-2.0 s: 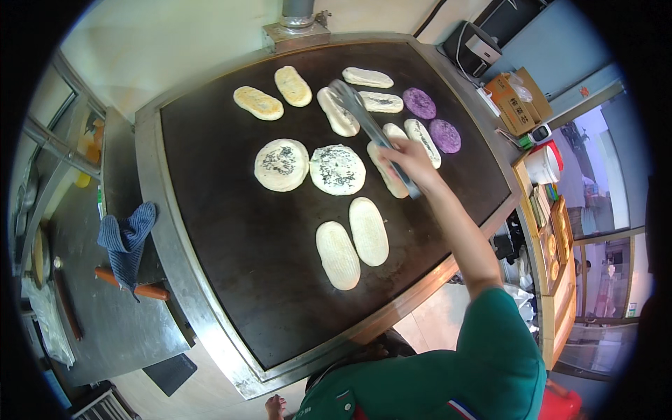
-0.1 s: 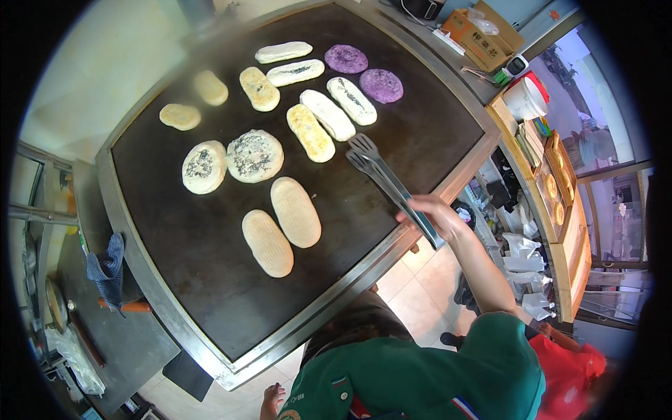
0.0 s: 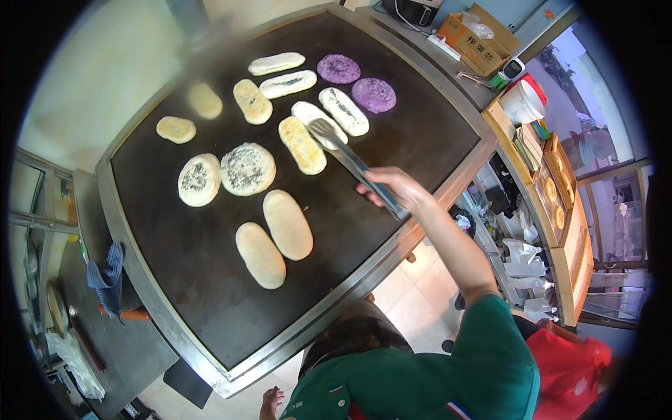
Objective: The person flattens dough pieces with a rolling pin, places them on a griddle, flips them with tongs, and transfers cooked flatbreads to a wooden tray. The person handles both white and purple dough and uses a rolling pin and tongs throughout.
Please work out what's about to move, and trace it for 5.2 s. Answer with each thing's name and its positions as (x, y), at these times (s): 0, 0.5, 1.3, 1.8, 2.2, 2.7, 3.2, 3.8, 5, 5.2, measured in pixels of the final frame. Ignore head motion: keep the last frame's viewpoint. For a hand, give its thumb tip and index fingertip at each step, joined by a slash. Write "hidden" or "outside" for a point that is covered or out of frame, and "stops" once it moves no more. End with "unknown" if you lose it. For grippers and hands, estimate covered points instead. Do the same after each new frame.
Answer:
metal tongs: (359, 169) (402, 199) (384, 147) (388, 147) (392, 146) (404, 154) (365, 267) (280, 279) (339, 297) (369, 311)
long sesame-topped flatbread: (343, 111) (343, 111) (356, 115) (357, 114) (360, 115) (340, 111) stops
wide oval flatbread: (260, 255) (260, 255) (260, 255) (260, 255) (260, 255) (260, 255) (260, 255) (229, 246) (205, 247) (205, 247)
left hand: (276, 386)/(280, 389) (303, 363)/(311, 354) (321, 113)/(310, 100) (306, 142)/(297, 117) (338, 129)/(325, 113) (330, 126)/(329, 109) (233, 218)/(228, 195) (211, 285)/(194, 260) (223, 317)/(210, 293) (291, 343)/(297, 324)
right hand: (370, 173)/(362, 177) (414, 213)/(408, 207) (395, 157)/(385, 156) (403, 156)/(390, 157) (407, 155)/(394, 156) (421, 187)/(422, 167) (398, 298)/(385, 288) (300, 298)/(294, 294) (359, 333)/(365, 306) (387, 341)/(388, 321)

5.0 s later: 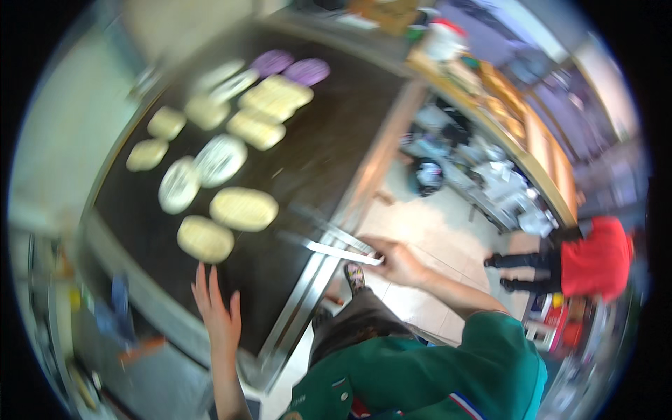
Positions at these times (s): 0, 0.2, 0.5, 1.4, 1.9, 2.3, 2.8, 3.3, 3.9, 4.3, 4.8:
metal tongs: (334, 239) (366, 245) (432, 225) (407, 133) (369, 131) (350, 97) (292, 32) (228, 62) (288, 51) (267, 68) (239, 70)
oval flatbread with dark speck: (207, 110) (207, 110) (207, 110) (207, 110) (200, 112) (185, 133) (198, 128) stops
long ridged white flatbread: (218, 76) (218, 76) (218, 76) (218, 76) (218, 76) (218, 76) (218, 76) (198, 80) stops
long sesame-striped flatbread: (235, 85) (235, 85) (235, 85) (235, 85) (235, 85) (235, 85) (235, 85) (235, 85) (235, 85) (231, 85) (205, 89)
left hand: (233, 297)/(214, 273) (305, 298)/(303, 275) (401, 276)/(399, 264) (359, 213)/(346, 191) (216, 120)/(190, 108) (208, 107)/(190, 99) (209, 124)/(199, 111) (330, 395)/(322, 399) (374, 327)/(371, 332) (380, 323)/(377, 328) (406, 325)/(403, 330)
right hand: (366, 268)/(360, 240) (395, 270)/(388, 250) (449, 249)/(441, 235) (431, 152)/(418, 151) (393, 145)/(381, 143) (377, 104)/(367, 109) (302, 28)/(304, 34) (238, 57)/(235, 61) (295, 41)/(301, 47) (274, 60)/(279, 66) (254, 64)/(249, 69)

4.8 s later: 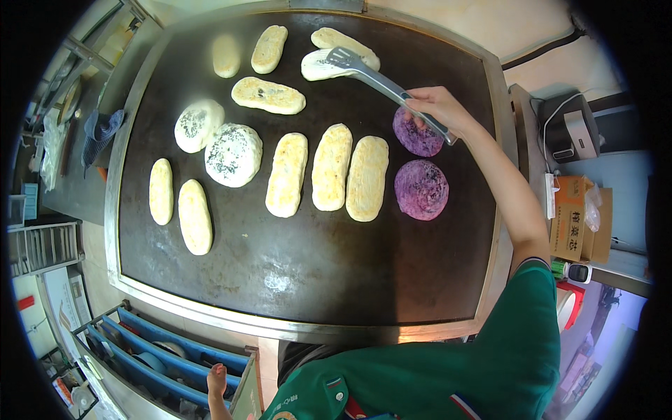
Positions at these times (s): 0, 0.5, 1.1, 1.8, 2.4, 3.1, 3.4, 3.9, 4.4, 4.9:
metal tongs: (392, 90) (468, 131) (513, 268) (459, 377) (471, 348) (448, 409) (451, 416) outside outside outside
long sesame-striped flatbread: (332, 64) (367, 104) (364, 101) (378, 128) (378, 128) (378, 128) (378, 128) hidden hidden hidden
round golden sesame flatbread: (473, 411) (473, 411) (473, 411) (473, 411) (473, 411) (473, 411) (472, 410) outside outside outside
left hand: (224, 367)/(221, 365) (239, 284)/(246, 274) (340, 109)/(348, 81) (301, 343)/(301, 341) (235, 355)/(234, 353) (254, 333)/(253, 330) (277, 323)/(273, 321) (311, 320)/(315, 318) (377, 362)/(374, 360) (374, 350)/(372, 349)
right hand: (410, 106)/(403, 102) (487, 164)/(479, 147) (502, 298)/(505, 286) (445, 384)/(451, 385) (465, 359)/(475, 357) (442, 413)/(440, 408) (448, 417)/(446, 413) outside outside outside

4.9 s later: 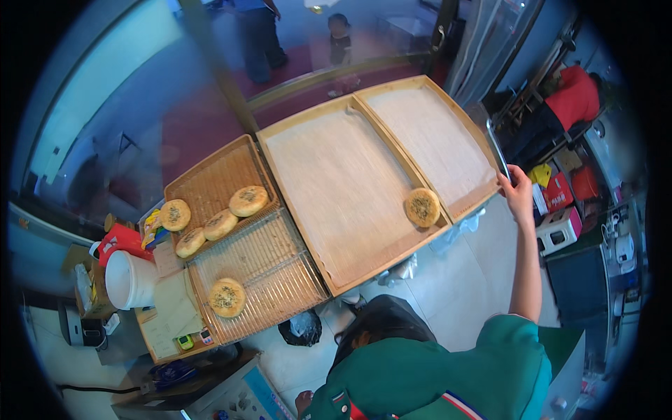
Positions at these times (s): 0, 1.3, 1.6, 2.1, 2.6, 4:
metal tongs: (501, 155) (308, 16) (251, 25) (235, 100) (265, 309) (405, 206)
round golden sesame flatbread: (227, 297) (227, 297) (227, 297) (227, 297) (227, 297) (380, 184)
left hand: (308, 391)/(311, 390) (358, 394)/(362, 393) (361, 391)/(364, 392) (369, 404)/(373, 402) outside (297, 400)/(299, 399)
right hand: (497, 175)/(500, 168) (304, 12)/(302, 14) (245, 31)/(247, 29) (242, 112)/(241, 112) (275, 312)/(279, 315) (421, 228)/(423, 219)

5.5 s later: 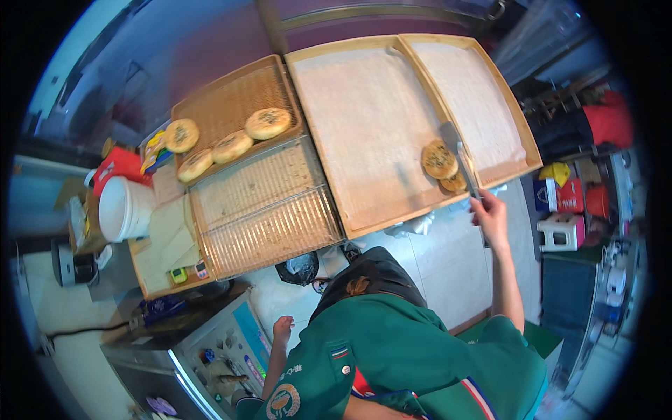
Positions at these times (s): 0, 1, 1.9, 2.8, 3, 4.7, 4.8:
metal tongs: (465, 168) (297, 147) (450, 202) (273, 125) (272, 132) (238, 150) (250, 154)
round golden sesame flatbread: (268, 123) (267, 124) (438, 171) stops
round golden sesame flatbread: (232, 146) (232, 146) (232, 146) (232, 146) (228, 145) hidden (425, 173)
round golden sesame flatbread: (196, 165) (196, 165) (196, 165) (196, 165) (196, 165) (196, 156) (201, 150)
left hand: (288, 317)/(291, 318) (314, 345)/(314, 343) (268, 322)/(270, 323) (331, 365)/(329, 363) (336, 364)/(336, 362) (308, 353)/(313, 351) (275, 329)/(278, 327)
right hand: (466, 201)/(469, 192) (300, 140)/(296, 159) (455, 226)/(461, 218) (278, 120)/(286, 129) (281, 128)/(286, 136) (246, 148)/(249, 155) (263, 161)/(261, 163)

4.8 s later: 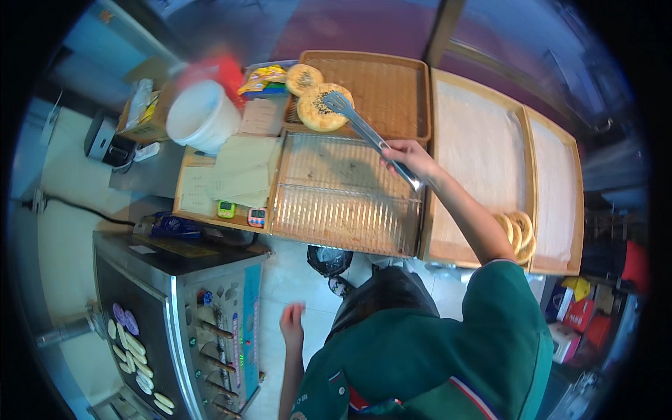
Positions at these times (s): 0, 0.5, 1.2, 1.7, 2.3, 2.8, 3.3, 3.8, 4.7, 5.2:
metal tongs: (373, 138) (459, 272) (514, 214) (311, 121) (407, 131) (480, 262) (511, 233) (280, 299) (270, 352) (274, 393)
round golden sesame flatbread: (324, 107) (450, 224) (486, 236) stops
round golden sesame flatbread: (303, 79) (303, 79) (303, 79) (297, 87) (397, 81) (474, 234) (470, 241) stops
left hand: (298, 308)/(301, 307) (435, 208)/(437, 204) (333, 290)/(333, 294) (318, 356)/(315, 358) (308, 339)/(308, 341) (283, 298)/(284, 299) (286, 333)/(288, 340) (307, 370)/(310, 369) (363, 387)/(363, 387) (332, 399)/(333, 396)
right hand: (384, 151)/(377, 151) (460, 295)/(458, 282) (511, 250)/(513, 241) (315, 118)/(309, 128) (409, 149)/(406, 147) (477, 285)/(485, 284) (504, 268)/(519, 258) (308, 308)/(303, 282) (292, 348)/(282, 333) (292, 393)/(276, 379)

